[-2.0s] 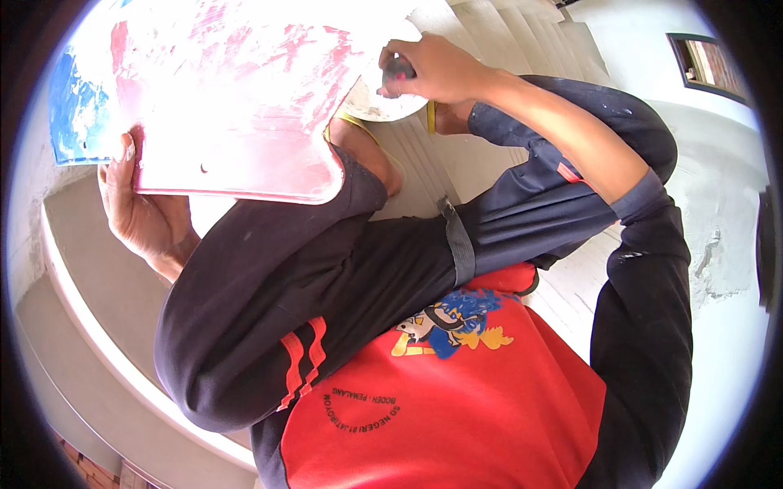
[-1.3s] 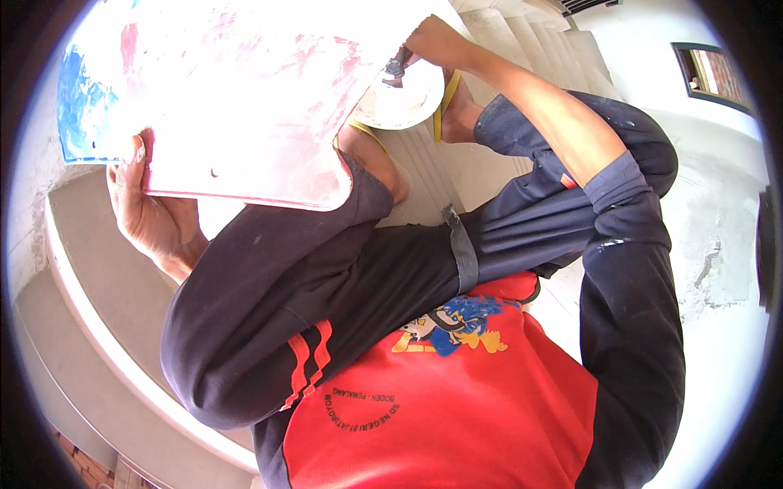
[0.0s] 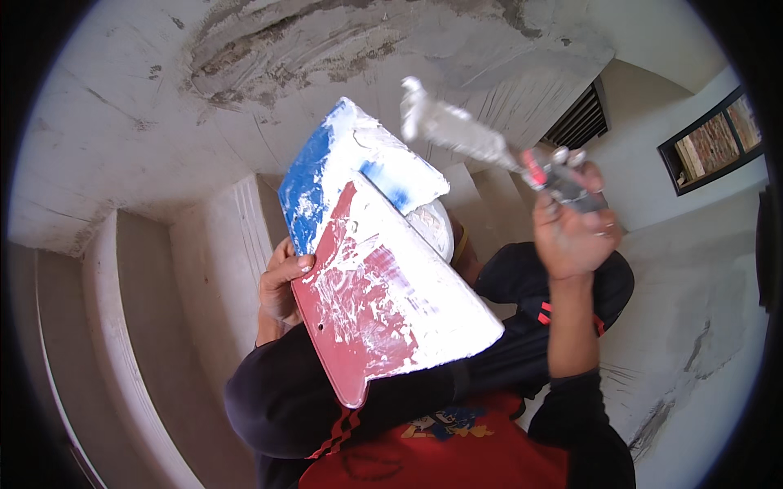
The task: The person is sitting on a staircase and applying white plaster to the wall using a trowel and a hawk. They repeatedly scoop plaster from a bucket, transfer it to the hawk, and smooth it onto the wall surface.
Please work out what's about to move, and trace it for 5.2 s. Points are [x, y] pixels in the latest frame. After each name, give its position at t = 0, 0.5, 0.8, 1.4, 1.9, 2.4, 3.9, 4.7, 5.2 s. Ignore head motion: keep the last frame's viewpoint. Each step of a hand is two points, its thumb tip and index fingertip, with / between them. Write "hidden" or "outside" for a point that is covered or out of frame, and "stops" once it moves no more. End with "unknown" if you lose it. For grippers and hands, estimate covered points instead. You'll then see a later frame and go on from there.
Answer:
blue plastic plastering board: [345, 171] [325, 169] [307, 155] [351, 170] [227, 149] [120, 208] [187, 204] [195, 214] [194, 219]
red plastic plastering scraper: [382, 291] [375, 299] [380, 291] [402, 318] [348, 280] [202, 263] [303, 248] [308, 252] [308, 254]
putty knife with red and black handle: [514, 163] [496, 200] [512, 204] [438, 95] [453, 163] [442, 235] stops
left hand: [306, 259]/[326, 228] [293, 270]/[313, 234] [295, 272]/[311, 234] [330, 287]/[342, 238] [238, 276]/[251, 234] [153, 308]/[158, 285] [216, 285]/[219, 268] [221, 286]/[226, 267] [225, 284]/[224, 264]
right hand: [594, 220]/[596, 182] [565, 234]/[560, 206] [580, 221]/[568, 196] [507, 91]/[492, 91] [504, 141]/[497, 145] [464, 216]/[464, 221] [404, 310]/[395, 312] [435, 252]/[418, 247] [440, 283]/[432, 275]

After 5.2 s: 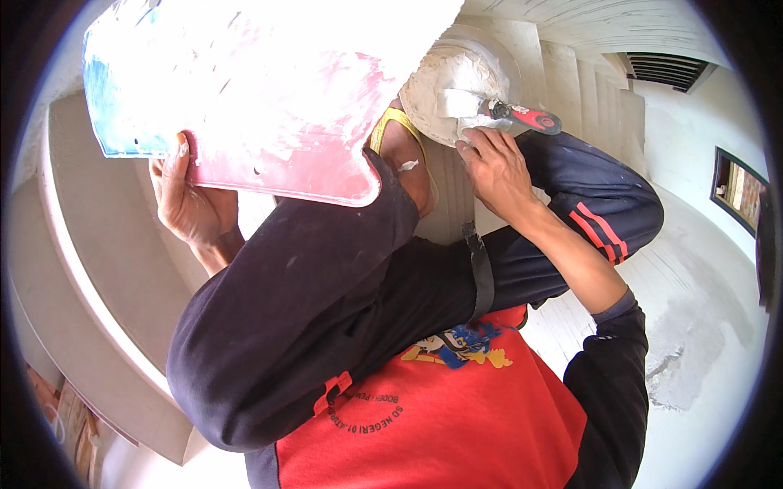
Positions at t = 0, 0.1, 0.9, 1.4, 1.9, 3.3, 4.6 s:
blue plastic plastering board: [127, 76] [128, 78] [143, 62] [142, 66] [145, 58] [160, 59] [156, 61]
left hand: [174, 150]/[171, 124] [175, 153]/[172, 127] [172, 148]/[179, 118] [165, 148]/[174, 118] [179, 143]/[180, 116] [193, 140]/[191, 109] [196, 134]/[194, 114]
right hand: [472, 161]/[465, 147] [476, 157]/[471, 146] [498, 178]/[500, 148] [505, 171]/[504, 139] [504, 169]/[499, 145] [516, 76]/[516, 72] [531, 75]/[532, 55]

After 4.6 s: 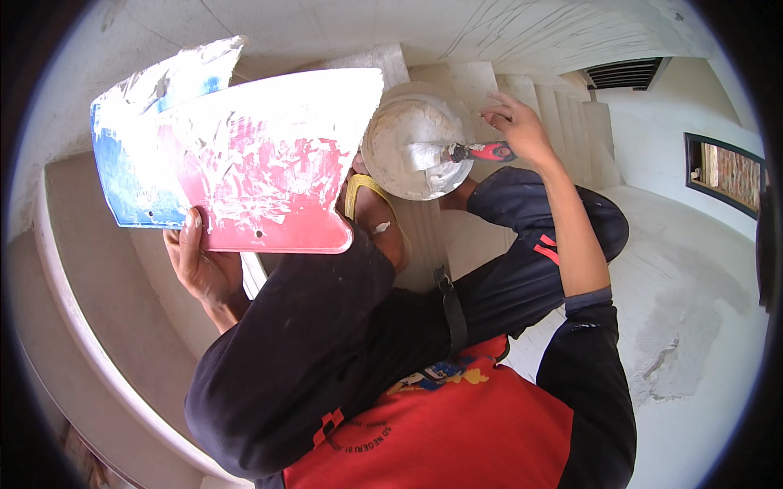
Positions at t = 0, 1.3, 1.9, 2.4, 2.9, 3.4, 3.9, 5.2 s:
blue plastic plastering board: [144, 144] [142, 153] [145, 158] [146, 156] [141, 161] [138, 161] [142, 159] [131, 161]
red plastic plastering scraper: [272, 165] [288, 163] [288, 167] [284, 168] [280, 169] [270, 166] [273, 166] [259, 166]
left hand: [188, 215]/[184, 196] [190, 216]/[186, 201] [187, 214]/[186, 205] [184, 218]/[189, 207] [182, 217]/[181, 199] [177, 225]/[180, 211] [181, 219]/[180, 201] [168, 227]/[171, 210]
right hand: [487, 118]/[487, 98] [416, 265]/[407, 213] [415, 266]/[399, 210] [414, 269]/[395, 216] [412, 258]/[397, 198] [421, 231]/[402, 174] [405, 239]/[376, 192] [416, 263]/[401, 208]

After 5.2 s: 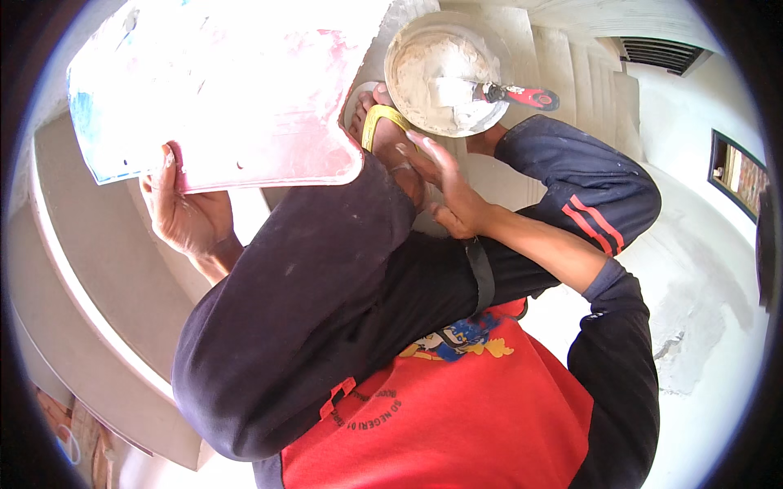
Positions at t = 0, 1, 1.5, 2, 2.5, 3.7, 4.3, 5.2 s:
blue plastic plastering board: [113, 98] [122, 84] [127, 83] [124, 86] [127, 86] [175, 58] [187, 40] [316, 20]
red plastic plastering scraper: [263, 88] [274, 81] [275, 83] [276, 80] [278, 80] [333, 75] [370, 55] [572, 41]
left hand: [155, 165]/[157, 145] [169, 160]/[159, 144] [175, 153]/[166, 136] [173, 159]/[164, 136] [177, 155]/[167, 145] [235, 127]/[212, 104] [277, 103]/[269, 79] [274, 158]/[294, 103]
right hand: [438, 206]/[426, 144] [540, 40]/[550, 2] [494, 23]/outside [498, 30]/outside [505, 35]/outside [535, 93]/[542, 86] [397, 166]/[391, 127] [628, 57]/[610, 28]

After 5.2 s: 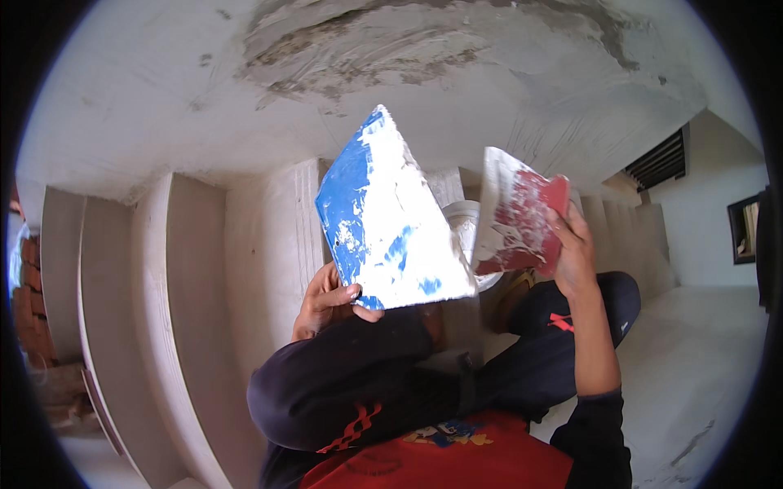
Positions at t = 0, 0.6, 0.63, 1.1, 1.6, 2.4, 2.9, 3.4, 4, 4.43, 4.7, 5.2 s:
blue plastic plastering board: [385, 220] [416, 238] [416, 236] [413, 225] [409, 223] [409, 225] [410, 223] [402, 231] [395, 228] [400, 222] [410, 200] [412, 196]
red plastic plastering scraper: [521, 215] [501, 202] [503, 203] [509, 228] [513, 199] [488, 236] [485, 192] [483, 245] [485, 259] [491, 257] [510, 244] [546, 213]
left hand: [360, 283]/[370, 261] [374, 282]/[388, 264] [374, 280]/[386, 263] [378, 265]/[384, 258] [381, 261]/[383, 242] [388, 258]/[391, 243] [386, 259]/[392, 241] [387, 253]/[394, 237] [395, 251]/[402, 234] [406, 243]/[412, 227] [404, 233]/[408, 218] [379, 239]/[387, 224]
right hand: [555, 212]/[548, 194] [527, 215]/[527, 196] [528, 216]/[528, 197] [538, 235]/[537, 224] [541, 206]/[540, 186] [526, 239]/[511, 220] [504, 192]/[488, 175] [509, 243]/[500, 223] [499, 239]/[493, 222] [502, 240]/[495, 221] [537, 213]/[524, 192] [578, 206]/[561, 188]

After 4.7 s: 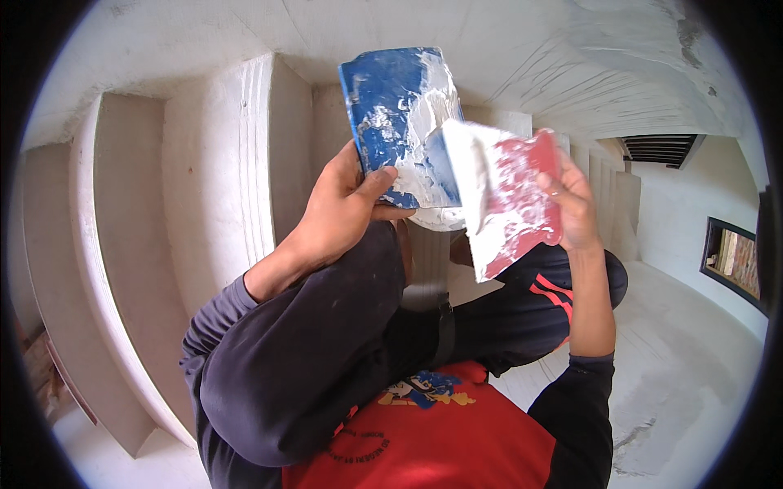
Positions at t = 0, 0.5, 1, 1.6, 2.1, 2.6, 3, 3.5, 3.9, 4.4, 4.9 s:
blue plastic plastering board: [401, 126] [404, 121] [390, 134] [380, 139] [379, 139] [383, 143] [415, 154] [411, 152] [417, 151] [426, 152] [409, 148]
red plastic plastering scraper: [504, 196] [552, 175] [572, 150] [620, 118] [642, 115] [684, 91] [662, 111] [674, 118] [659, 95] [633, 53] [647, 85]
left hand: [389, 164]/[395, 145] [359, 168]/[370, 148] [346, 159]/[357, 149] [334, 160]/[347, 148] [334, 161]/[347, 148] [340, 164]/[353, 151] [370, 171]/[381, 157] [364, 170]/[375, 157] [370, 171]/[382, 156] [377, 170]/[389, 154] [360, 169]/[372, 156]
right hand: [543, 173]/[532, 145] [588, 181]/[573, 154] [595, 169]/[597, 153] [623, 130]/[630, 127] [648, 127]/[655, 127] [663, 83]/[681, 90] [655, 117]/[663, 118] [678, 119]/[677, 118] [655, 96]/[661, 94] [613, 65]/[636, 57] [653, 97]/[658, 96]

